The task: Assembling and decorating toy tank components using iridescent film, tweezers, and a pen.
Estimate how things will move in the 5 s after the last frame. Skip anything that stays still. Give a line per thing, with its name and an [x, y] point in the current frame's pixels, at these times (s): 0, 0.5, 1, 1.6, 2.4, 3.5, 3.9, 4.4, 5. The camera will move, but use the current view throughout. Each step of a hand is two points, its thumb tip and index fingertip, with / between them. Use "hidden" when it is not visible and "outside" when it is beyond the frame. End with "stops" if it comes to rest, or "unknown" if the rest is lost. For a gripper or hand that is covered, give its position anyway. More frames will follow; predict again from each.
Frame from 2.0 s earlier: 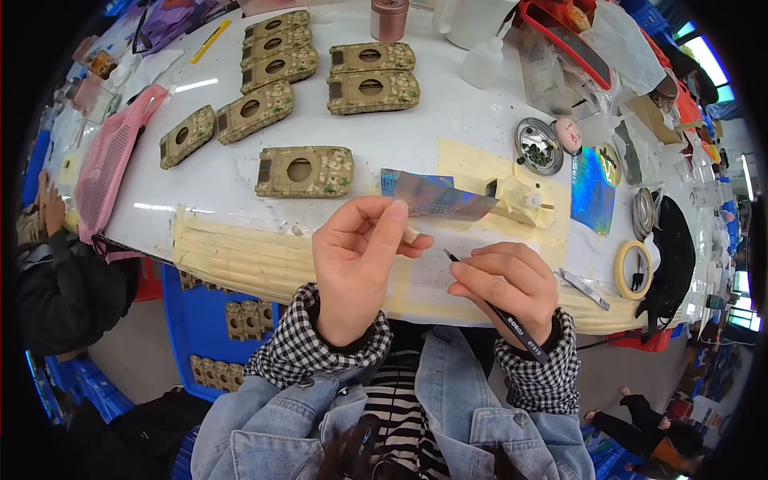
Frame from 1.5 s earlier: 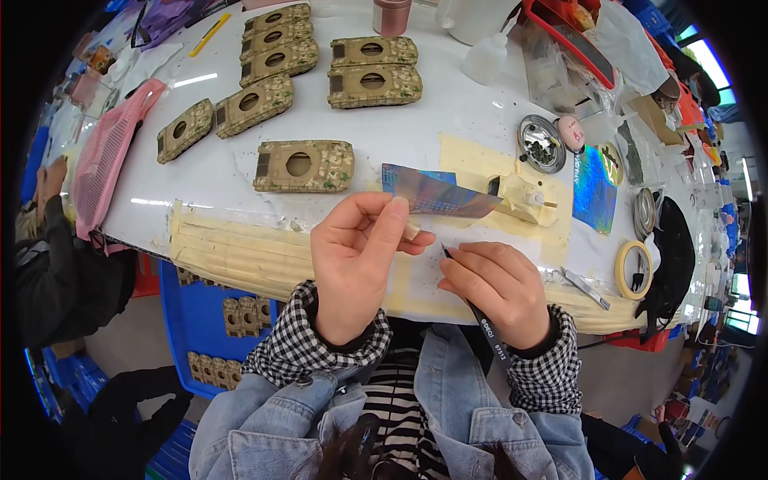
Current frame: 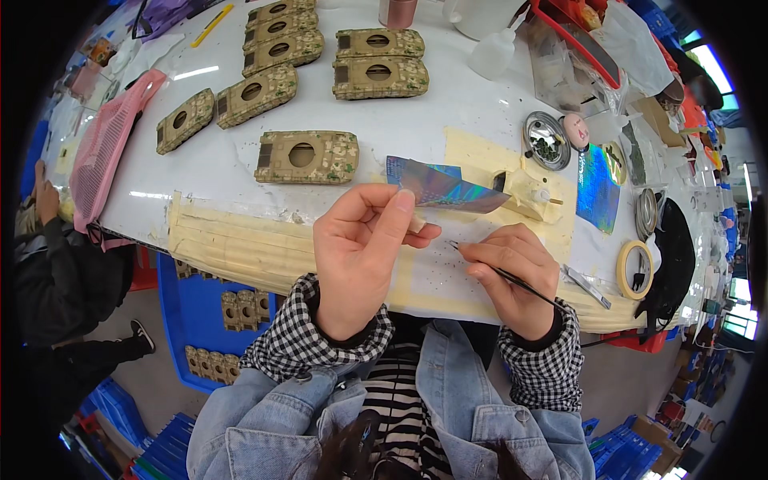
black tweezers: [505, 275] [545, 290] [508, 300] [505, 290] [510, 291] [510, 290] [507, 290] [507, 289] [484, 308]
left hand: [403, 199]/[412, 197] [423, 218]/[419, 187] [424, 221]/[413, 184] [425, 222]/[410, 189] [425, 224]/[400, 196] [422, 226]/[389, 200] stops
right hand: [466, 269]/[470, 248] [496, 337]/[514, 266] [458, 282]/[471, 246] [454, 268]/[465, 236] [455, 267]/[467, 236] [453, 269]/[465, 235] [452, 269]/[466, 236] [453, 271]/[465, 236] [445, 275]/[458, 247]

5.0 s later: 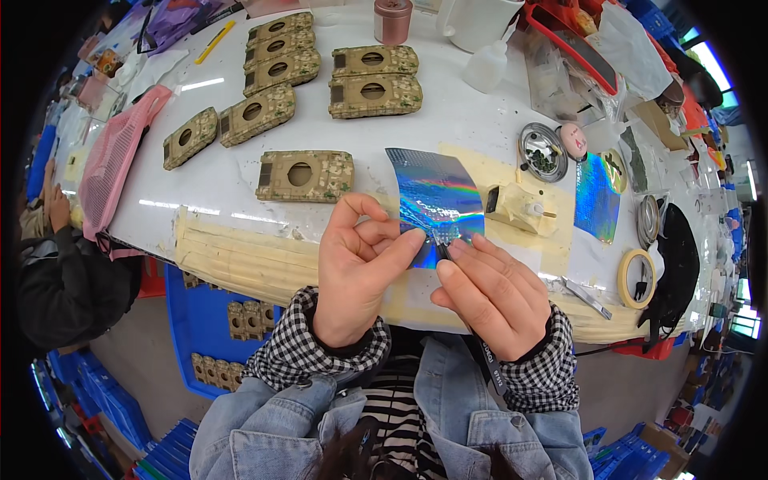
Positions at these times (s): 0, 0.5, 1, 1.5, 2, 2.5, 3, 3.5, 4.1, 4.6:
iridescent film sheet: [438, 204] [448, 212] [447, 218] [444, 202] [444, 204] [440, 205] [440, 205] [425, 196] [415, 192] [425, 193]
black tweezers: [474, 322] [485, 325] [494, 275] [536, 269] [504, 293] [505, 294] [504, 294] [511, 300] [476, 313] [548, 306]
small beige tank part: hidden hidden hidden [416, 235] [433, 240] [430, 243] [430, 243] [419, 230] [409, 222] hidden
left hand: [414, 238]/[382, 214] [414, 238]/[387, 208] [411, 237]/[393, 203] [402, 212]/[423, 219] [408, 220]/[426, 225] [415, 227]/[431, 222] [414, 228]/[430, 223] [394, 216]/[412, 215] [372, 212]/[400, 212] [405, 231]/[408, 197]
right hand: [437, 289]/[448, 263] [445, 299]/[457, 270] [470, 267]/[473, 262] [473, 271]/[508, 215] [450, 285]/[463, 246] [451, 284]/[461, 249] [451, 282]/[460, 251] [457, 292]/[468, 265] [447, 292]/[452, 274] [500, 307]/[527, 274]

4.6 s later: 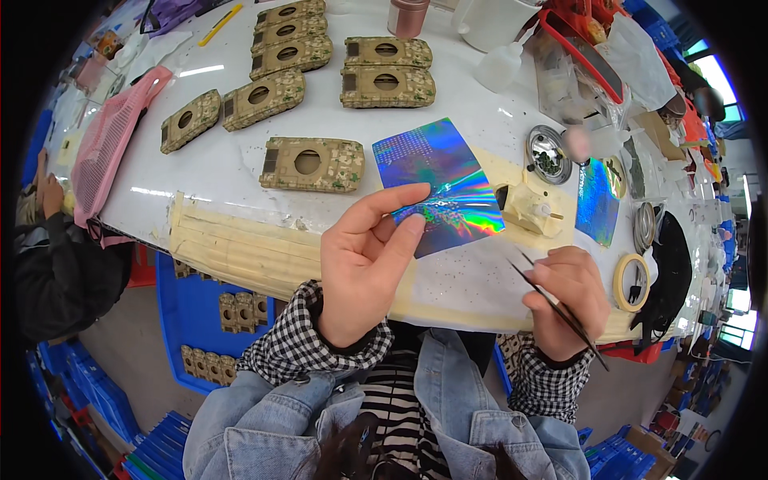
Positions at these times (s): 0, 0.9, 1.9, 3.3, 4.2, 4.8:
black tweezers: [556, 305] [507, 310] [506, 300] [493, 316] [486, 320] [481, 324]
left hand: [416, 225]/[420, 190] [434, 240]/[400, 172] [429, 243]/[395, 183] [429, 240]/[400, 189] [427, 239]/[396, 198] [427, 238]/[397, 199]
right hand: [508, 304]/[536, 272] [452, 291]/[473, 259] [452, 285]/[470, 254] [445, 293]/[464, 260] [442, 290]/[462, 264] [437, 291]/[457, 273]

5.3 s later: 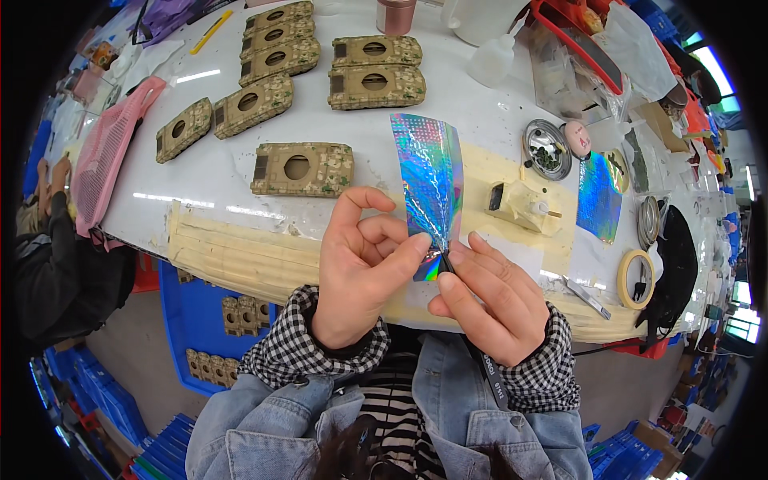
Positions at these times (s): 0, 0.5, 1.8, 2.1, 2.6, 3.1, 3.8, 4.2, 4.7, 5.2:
black tweezers: [476, 329] [483, 347] [505, 339] [494, 308] [489, 312] [488, 313] [485, 317] [479, 323] [478, 324] hidden
left hand: [419, 242]/[388, 202] [394, 224]/[361, 193] [408, 229]/[369, 191] [413, 236]/[376, 194] [414, 237]/[377, 196] [415, 238]/[376, 198] [415, 238]/[374, 200] [414, 236]/[380, 200] stops
right hand: [432, 299]/[450, 276] [441, 320]/[457, 301] [451, 323]/[467, 282] [439, 299]/[446, 254] [437, 298]/[445, 255] [437, 297]/[442, 256] [434, 294]/[440, 254] stops

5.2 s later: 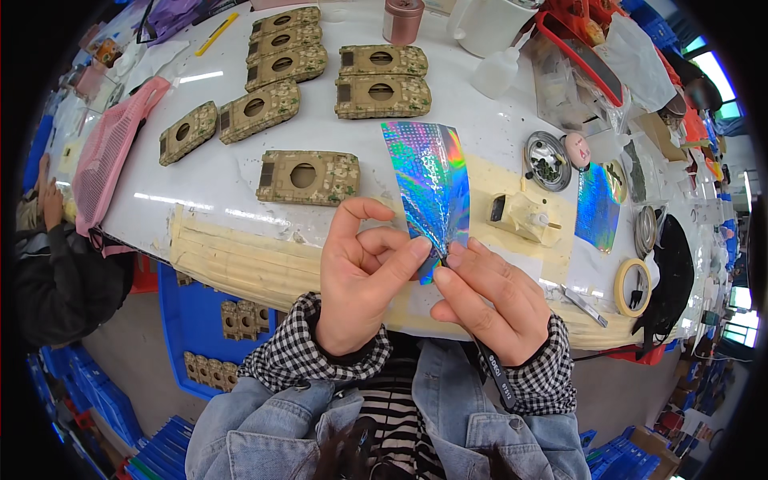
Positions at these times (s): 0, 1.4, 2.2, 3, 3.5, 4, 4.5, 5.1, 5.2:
iridescent film sheet: [431, 193] [415, 201] [424, 196] [429, 202] [427, 198] [425, 199] [439, 210] [423, 189] [426, 189]
black tweezers: hidden [486, 329] [480, 332] [481, 335] [456, 336] [450, 340] [520, 357] [499, 321] [499, 322]
left hand: [418, 248]/[387, 211] [417, 253]/[381, 217] [415, 251]/[383, 215] [413, 245]/[381, 213] [390, 228]/[359, 205] [392, 229]/[358, 203] [407, 238]/[368, 206] [412, 253]/[381, 208] [412, 252]/[381, 207]

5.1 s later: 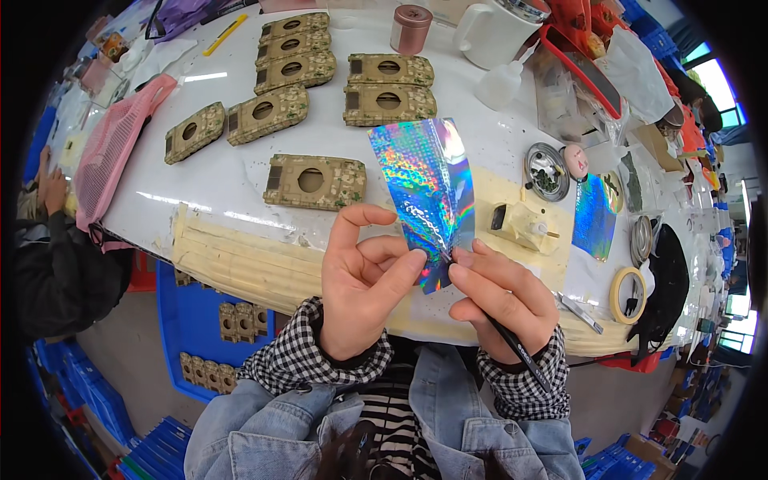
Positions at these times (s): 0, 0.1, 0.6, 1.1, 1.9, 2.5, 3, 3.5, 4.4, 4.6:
iridescent film sheet: [428, 197] [431, 197] [441, 203] [450, 221] [432, 206] [435, 204] [432, 204] [434, 206] [445, 214] [443, 211]
black tweezers: [499, 325] [499, 326] [480, 333] [530, 337] [593, 66] [614, 69] [658, 105] [697, 331] [496, 313] [494, 311]
white plastic bag: [638, 78] [638, 78] [638, 78] [638, 78] [642, 64] [646, 62] [636, 59] [641, 74] stops
left hand: [416, 258]/[386, 214] [416, 257]/[387, 213] [419, 258]/[384, 219] [414, 253]/[382, 217] [388, 237]/[365, 209] [391, 233]/[370, 208] [386, 234]/[369, 208] [396, 233]/[367, 208] [415, 245]/[383, 214] [415, 245]/[379, 218]
right hand: [442, 313]/[451, 269] [445, 313]/[451, 272] [435, 315]/[443, 277] [469, 338]/[480, 296] [576, 89]/[589, 62] [590, 68]/[607, 65] [634, 92]/[646, 93] [691, 396]/[681, 280] [454, 286]/[457, 257] [452, 288]/[457, 258]

